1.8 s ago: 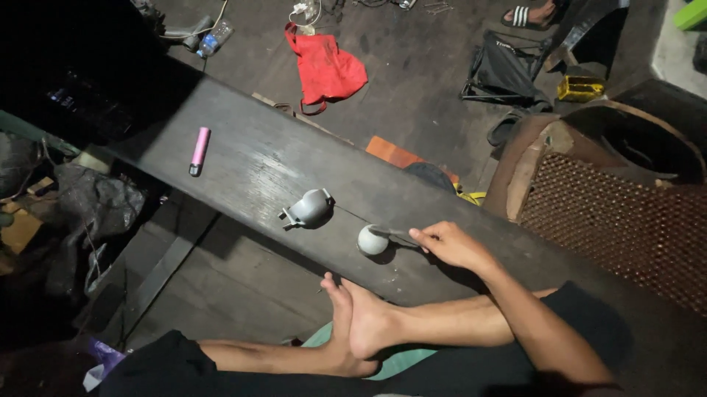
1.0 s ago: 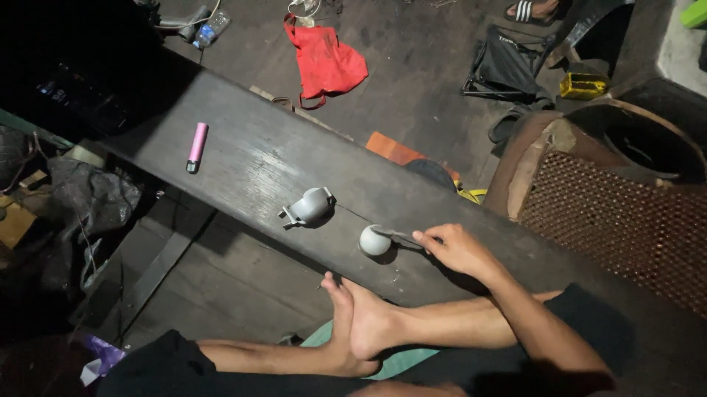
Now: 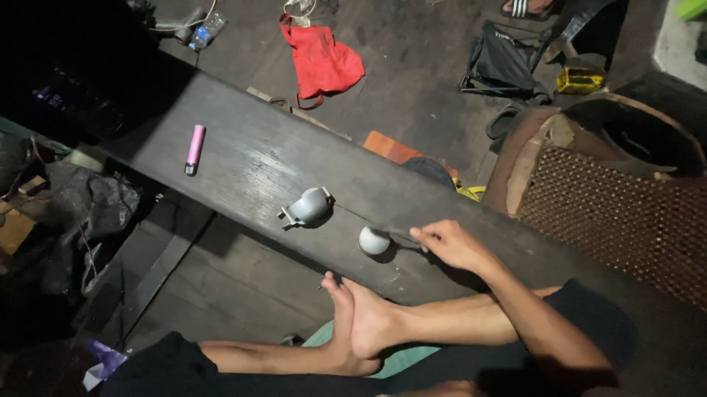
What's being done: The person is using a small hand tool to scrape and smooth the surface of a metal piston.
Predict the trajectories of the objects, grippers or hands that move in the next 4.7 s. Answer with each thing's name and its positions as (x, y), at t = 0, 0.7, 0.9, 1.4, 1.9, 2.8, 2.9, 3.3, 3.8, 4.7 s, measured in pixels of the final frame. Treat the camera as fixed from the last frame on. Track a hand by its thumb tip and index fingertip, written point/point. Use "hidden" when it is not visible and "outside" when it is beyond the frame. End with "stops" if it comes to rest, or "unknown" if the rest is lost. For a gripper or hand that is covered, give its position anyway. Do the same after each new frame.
left hand: (384, 339)/(344, 287) (393, 264)/(362, 228) (384, 260)/(366, 228) (385, 260)/(367, 232) (388, 266)/(369, 237) (388, 272)/(368, 245) (387, 272)/(368, 245) (386, 271)/(367, 243) (390, 267)/(367, 243) (392, 266)/(368, 244)

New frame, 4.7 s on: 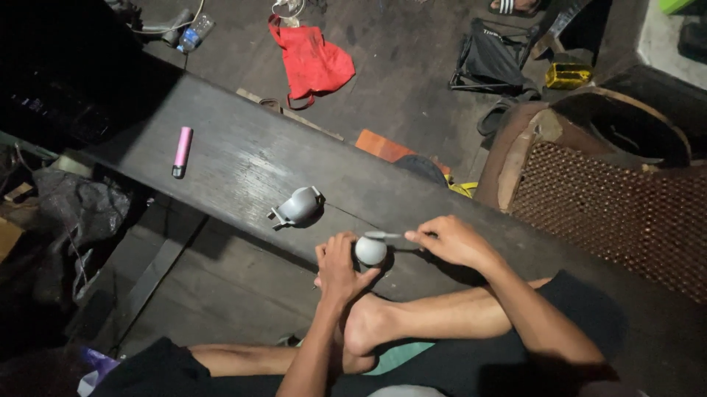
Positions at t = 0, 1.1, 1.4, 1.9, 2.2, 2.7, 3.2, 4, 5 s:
small flat metal scraping tool: (391, 235) (389, 241) (383, 246) (386, 244) (383, 251) (386, 247) (389, 242) (391, 240) (389, 247)
right hand: (411, 233)/(423, 250) (406, 245)/(416, 253) (399, 250)/(411, 256) (408, 252)/(411, 261) stops

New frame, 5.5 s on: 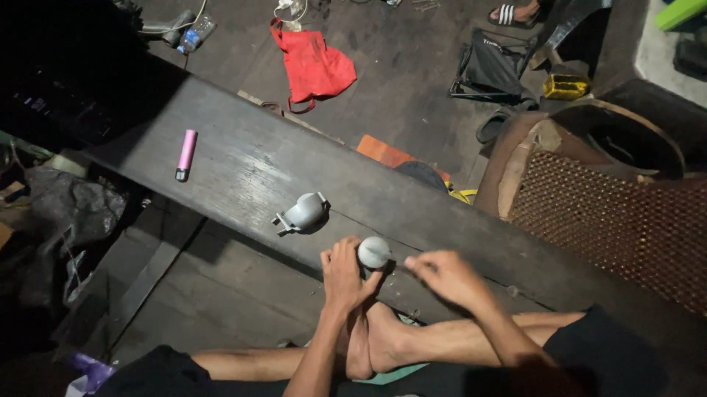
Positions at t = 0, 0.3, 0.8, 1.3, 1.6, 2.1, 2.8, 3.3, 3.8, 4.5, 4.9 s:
small flat metal scraping tool: (392, 258) (398, 245) (395, 246) (391, 255) (396, 246) (389, 257) (381, 262) (385, 261) (381, 263) (389, 255) (392, 249)

